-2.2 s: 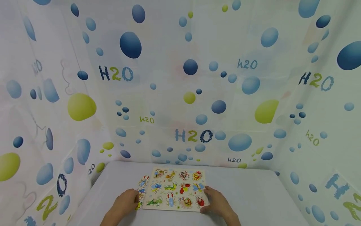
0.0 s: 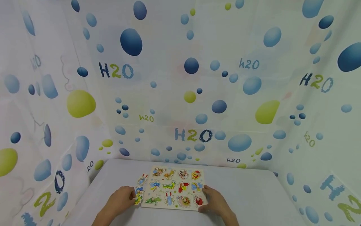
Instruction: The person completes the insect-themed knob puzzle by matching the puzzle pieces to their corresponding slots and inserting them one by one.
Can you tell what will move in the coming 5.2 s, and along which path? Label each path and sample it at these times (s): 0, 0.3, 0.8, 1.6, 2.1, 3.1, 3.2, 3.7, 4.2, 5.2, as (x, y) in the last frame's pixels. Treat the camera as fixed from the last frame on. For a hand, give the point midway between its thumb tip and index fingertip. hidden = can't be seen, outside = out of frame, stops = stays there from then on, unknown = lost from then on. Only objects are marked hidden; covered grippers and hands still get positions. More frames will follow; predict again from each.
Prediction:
green caterpillar puzzle piece: (138, 199) (140, 198) (145, 194) (151, 192) (156, 191) (169, 186) (170, 185) stops
left hand: (131, 200) (132, 199) (138, 194) (144, 192) (150, 190) (159, 186) (161, 186) (164, 185) stops

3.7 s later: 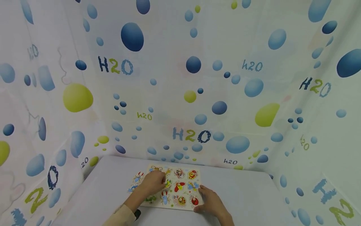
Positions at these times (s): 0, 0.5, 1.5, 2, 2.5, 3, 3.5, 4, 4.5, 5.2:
left hand: (160, 184) (161, 183) (162, 183) (161, 184) (161, 183) (154, 180) (140, 176) (135, 177) stops

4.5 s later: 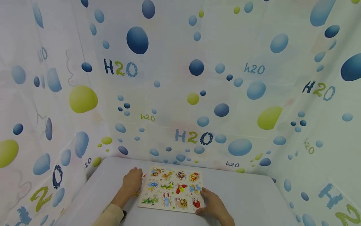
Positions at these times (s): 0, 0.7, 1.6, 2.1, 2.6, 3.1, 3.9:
blue stag beetle puzzle piece with red pincers: (143, 176) (143, 176) (144, 177) (145, 178) (146, 179) (149, 180) (153, 184)
left hand: (136, 178) (136, 177) (138, 180) (138, 180) (139, 181) (143, 182) (147, 185)

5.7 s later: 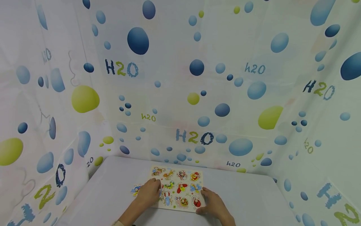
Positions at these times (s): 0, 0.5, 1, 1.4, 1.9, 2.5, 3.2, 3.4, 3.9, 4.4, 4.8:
blue stag beetle puzzle piece with red pincers: (161, 190) (163, 191) (165, 192) (167, 194) (168, 196) stops
left hand: (156, 190) (158, 191) (161, 193) (163, 195) (163, 197) (163, 197) (161, 197) (158, 196) (150, 191) (143, 189) (137, 187)

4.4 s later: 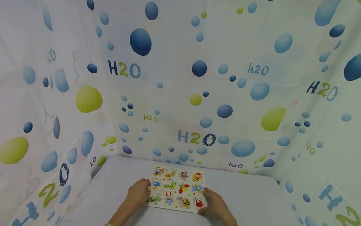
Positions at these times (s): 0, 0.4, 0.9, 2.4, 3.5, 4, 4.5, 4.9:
blue fly puzzle piece: (139, 189) (140, 188) (141, 188) (143, 185) (150, 184) (153, 184) (154, 184) (156, 184)
left hand: (145, 189) (139, 187) (134, 190) (137, 186) (144, 185) (146, 184) stops

